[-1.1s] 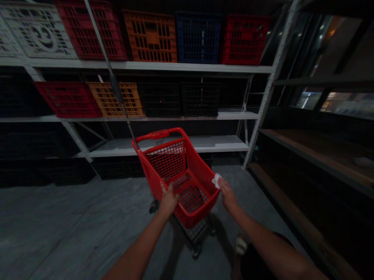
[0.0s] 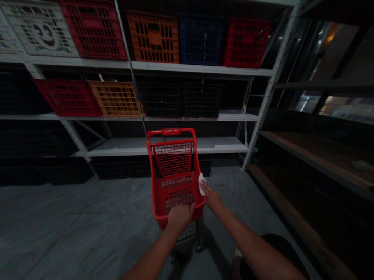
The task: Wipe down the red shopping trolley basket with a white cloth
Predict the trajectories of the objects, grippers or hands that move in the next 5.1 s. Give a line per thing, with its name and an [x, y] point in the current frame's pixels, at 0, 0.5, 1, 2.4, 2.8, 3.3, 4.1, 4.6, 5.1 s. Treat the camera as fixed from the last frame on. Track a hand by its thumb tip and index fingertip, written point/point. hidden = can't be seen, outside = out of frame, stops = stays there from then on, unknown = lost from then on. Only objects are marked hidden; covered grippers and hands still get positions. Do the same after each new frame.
red shopping trolley: [176, 179] [175, 179] [174, 180] [174, 179] [173, 179] [168, 191] [164, 188] [161, 191] [157, 188]
white cloth: [202, 184] [201, 195] [202, 170] [195, 178] [188, 204] [199, 161] [169, 212] [199, 160] [185, 175]
left hand: [193, 206]/[187, 211] [192, 206]/[186, 213] [184, 208]/[179, 214] [181, 210]/[175, 218] [175, 214]/[166, 222] [155, 234]/[148, 241] [139, 226]/[138, 236] [122, 225]/[122, 232] [147, 199]/[141, 207]
right hand: [204, 194]/[200, 183] [206, 195]/[197, 187] [208, 179]/[203, 168] [198, 185]/[192, 176] [194, 214]/[185, 203] [199, 166]/[195, 161] [171, 213]/[164, 209] [201, 163]/[196, 158] [184, 180]/[179, 175]

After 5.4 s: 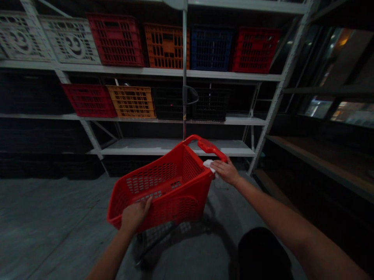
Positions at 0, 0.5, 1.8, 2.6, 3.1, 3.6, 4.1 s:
red shopping trolley: [167, 188] [169, 190] [168, 195] [160, 188] stops
white cloth: [209, 166] [224, 165] [224, 173] [211, 160] [203, 167] [201, 176] [216, 146]
left hand: [151, 200]/[146, 203] [153, 203]/[148, 205] [155, 214]/[151, 216] [185, 185]/[181, 181] [185, 183]/[178, 183] [186, 182]/[179, 184] [184, 185]/[177, 184]
right hand: [218, 170]/[210, 166] [215, 176]/[216, 166] [211, 178]/[209, 169] [212, 165]/[207, 163] [205, 167]/[203, 170] [201, 174]/[203, 179] [219, 142]/[215, 139]

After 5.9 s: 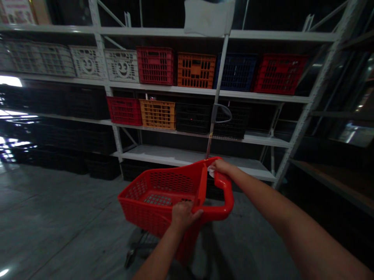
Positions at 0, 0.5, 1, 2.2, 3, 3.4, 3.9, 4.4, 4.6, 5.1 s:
red shopping trolley: [172, 201] [176, 200] [177, 201] [185, 194] [183, 193] [183, 193] [183, 194] [180, 195] [181, 195] [185, 195]
white cloth: [212, 170] [215, 176] [215, 186] [216, 186] [205, 173] [220, 176] [214, 173] [217, 174] [208, 180] [238, 176]
left hand: [202, 210]/[192, 210] [196, 208]/[188, 207] [195, 208]/[189, 206] [207, 200]/[198, 197] [190, 199]/[179, 198] [184, 201]/[174, 198] [184, 201]/[174, 199] [182, 200]/[172, 198] [181, 200]/[172, 198] [178, 201]/[169, 199]
right hand: [211, 167]/[213, 170] [211, 175]/[211, 173] [218, 192]/[217, 193] [215, 206]/[214, 192] [205, 172]/[205, 177] [226, 177]/[222, 179] [217, 176]/[215, 178] [216, 176]/[214, 180] [211, 185]/[205, 180] [236, 178]/[232, 171]

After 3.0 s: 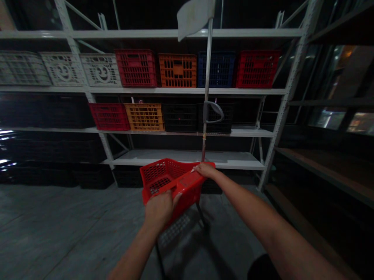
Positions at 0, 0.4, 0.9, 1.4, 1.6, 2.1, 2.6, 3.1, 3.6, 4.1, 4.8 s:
red shopping trolley: [172, 191] [172, 191] [172, 191] [170, 192] [171, 192] [175, 191] [176, 192] [176, 194] [175, 194] [173, 194] [178, 197]
white cloth: [194, 170] [208, 170] [203, 169] [205, 169] [197, 176] [225, 168] [223, 172] [222, 176] [218, 174] [211, 182] [202, 147]
left hand: [179, 194]/[169, 196] [173, 198]/[165, 196] [173, 197]/[165, 197] [171, 196]/[163, 197] [171, 197]/[163, 196] [167, 198]/[159, 197] [165, 202]/[159, 197] [174, 200]/[165, 200] [174, 201]/[165, 199] [147, 199]/[147, 197] [136, 194]/[138, 193]
right hand: [194, 168]/[195, 173] [214, 170]/[210, 173] [206, 171]/[204, 173] [204, 171]/[202, 175] [199, 179]/[194, 176] [223, 171]/[220, 164] unknown

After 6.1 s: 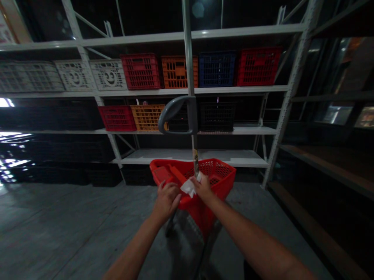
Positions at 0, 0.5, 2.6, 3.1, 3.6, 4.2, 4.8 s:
red shopping trolley: [199, 193] [205, 196] [207, 198] [210, 199] [207, 200] [206, 200] [204, 199]
white cloth: [190, 186] [192, 195] hidden hidden [181, 184] [206, 194] [217, 196]
left hand: [180, 195]/[181, 196] [179, 191]/[176, 198] [164, 193]/[164, 200] [164, 196]/[164, 203] [163, 191]/[164, 198] [162, 187]/[164, 193] [160, 184]/[160, 188]
right hand: [190, 177]/[193, 181] [196, 192]/[190, 193] unknown

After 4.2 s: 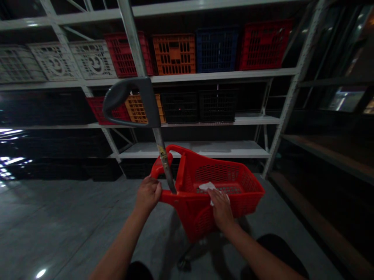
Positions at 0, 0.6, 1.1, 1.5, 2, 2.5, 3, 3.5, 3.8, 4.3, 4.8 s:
white cloth: [207, 189] [219, 190] [252, 187] [187, 182] [237, 185] [227, 206] [210, 248] [208, 249] [218, 261] [222, 263] [203, 237]
left hand: [161, 184]/[162, 190] [158, 181]/[158, 185] [157, 177]/[158, 180] [157, 177]/[158, 181] [158, 176]/[158, 179] [158, 175]/[157, 176] [209, 252]/[208, 223] [209, 247]/[207, 251] [219, 258]/[214, 263] [217, 263]/[216, 265] [201, 229]/[202, 230]
right hand: [215, 205]/[205, 191] [225, 201]/[217, 188] [251, 196]/[249, 181] [188, 199]/[186, 181] [242, 199]/[235, 185] unknown

